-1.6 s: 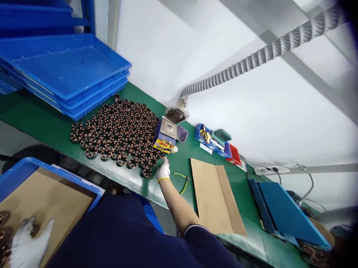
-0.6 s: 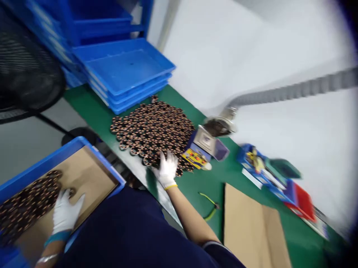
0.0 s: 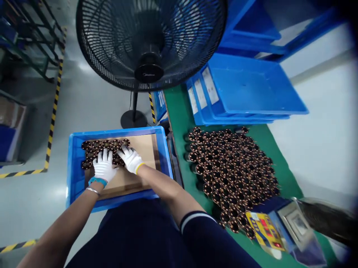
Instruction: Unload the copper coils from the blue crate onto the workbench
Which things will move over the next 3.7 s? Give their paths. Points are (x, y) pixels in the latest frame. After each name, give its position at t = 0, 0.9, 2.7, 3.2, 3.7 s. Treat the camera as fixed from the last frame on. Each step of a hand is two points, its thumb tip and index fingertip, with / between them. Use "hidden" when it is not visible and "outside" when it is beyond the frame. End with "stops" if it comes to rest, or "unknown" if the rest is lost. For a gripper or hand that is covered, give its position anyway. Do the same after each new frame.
bunch of copper coils: (121, 151) (120, 152) (239, 246) (236, 238) hidden
right hand: (124, 162)/(118, 151) (119, 158)/(111, 151) (228, 246)/(234, 234) (231, 243)/(239, 234) (224, 230)/(226, 225)

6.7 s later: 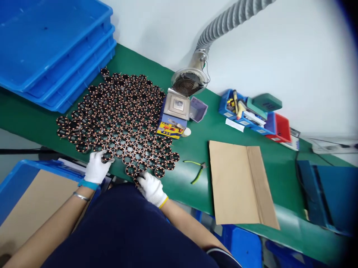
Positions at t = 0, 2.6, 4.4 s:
cardboard sheet with folded edge: (242, 184) (242, 184) (348, 234)
left hand: (112, 160)/(106, 152) (162, 171)/(164, 169) (213, 250)/(207, 187)
right hand: (138, 185)/(137, 180) (198, 182)/(203, 178) unknown

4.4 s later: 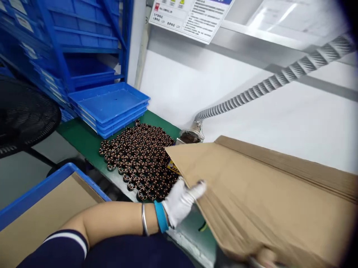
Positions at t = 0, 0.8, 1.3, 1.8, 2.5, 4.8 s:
cardboard sheet with folded edge: (268, 201) (140, 148) (145, 143) (146, 145) (143, 152) (143, 152)
notched cardboard sheet: (42, 220) (42, 220) (42, 220) (42, 220) hidden (121, 106)
left hand: (206, 184)/(206, 177) (129, 133)/(121, 132) (140, 149)/(133, 139) (127, 168)/(121, 160) unknown

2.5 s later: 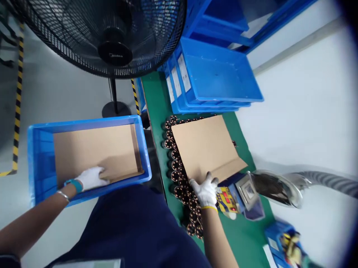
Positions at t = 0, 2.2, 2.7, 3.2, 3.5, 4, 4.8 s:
notched cardboard sheet: hidden (250, 82) (222, 85) stops
right hand: (191, 176)/(209, 172) (301, 131)/(311, 122) (197, 120)/(206, 106) (185, 208)/(187, 198) (178, 211)/(180, 201) (179, 207)/(181, 197) (131, 171)/(126, 159)

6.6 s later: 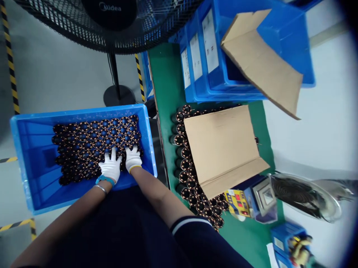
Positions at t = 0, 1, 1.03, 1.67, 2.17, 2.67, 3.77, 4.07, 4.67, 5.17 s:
bunch of copper coils: (111, 158) (112, 157) (111, 156) (96, 161) (206, 132) (261, 123) (248, 131) stops
bunch of copper coils: (132, 152) (131, 152) (131, 152) (126, 157) (215, 138) (232, 141) (247, 154) (252, 158) stops
bunch of copper coils: hidden hidden hidden hidden hidden hidden hidden (104, 173) (95, 170) (93, 167)
left hand: (117, 163)/(121, 157) (118, 164)/(121, 159) (117, 164)/(121, 159) (99, 166)/(100, 159) (210, 142)/(213, 136) (265, 133)/(264, 132) (146, 155)/(142, 151) (95, 175)/(76, 158) (85, 180)/(82, 161) (87, 178)/(83, 163)
right hand: (127, 155)/(125, 149) (127, 155)/(125, 152) (127, 156)/(125, 151) (122, 173)/(126, 148) (237, 161)/(255, 140) (260, 155)/(269, 141) unknown

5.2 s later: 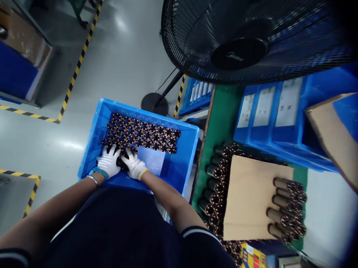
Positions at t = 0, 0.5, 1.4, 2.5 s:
bunch of copper coils: (111, 156) (110, 155) (117, 155) (126, 151)
bunch of copper coils: (128, 158) (129, 158) (135, 159) (152, 160)
left hand: (119, 166)/(120, 150) (119, 164)/(120, 151) (120, 163)/(127, 153) (129, 155)/(128, 147)
right hand: (127, 172)/(119, 154) (132, 163)/(122, 157) (134, 163)/(131, 154) (148, 169)/(149, 161)

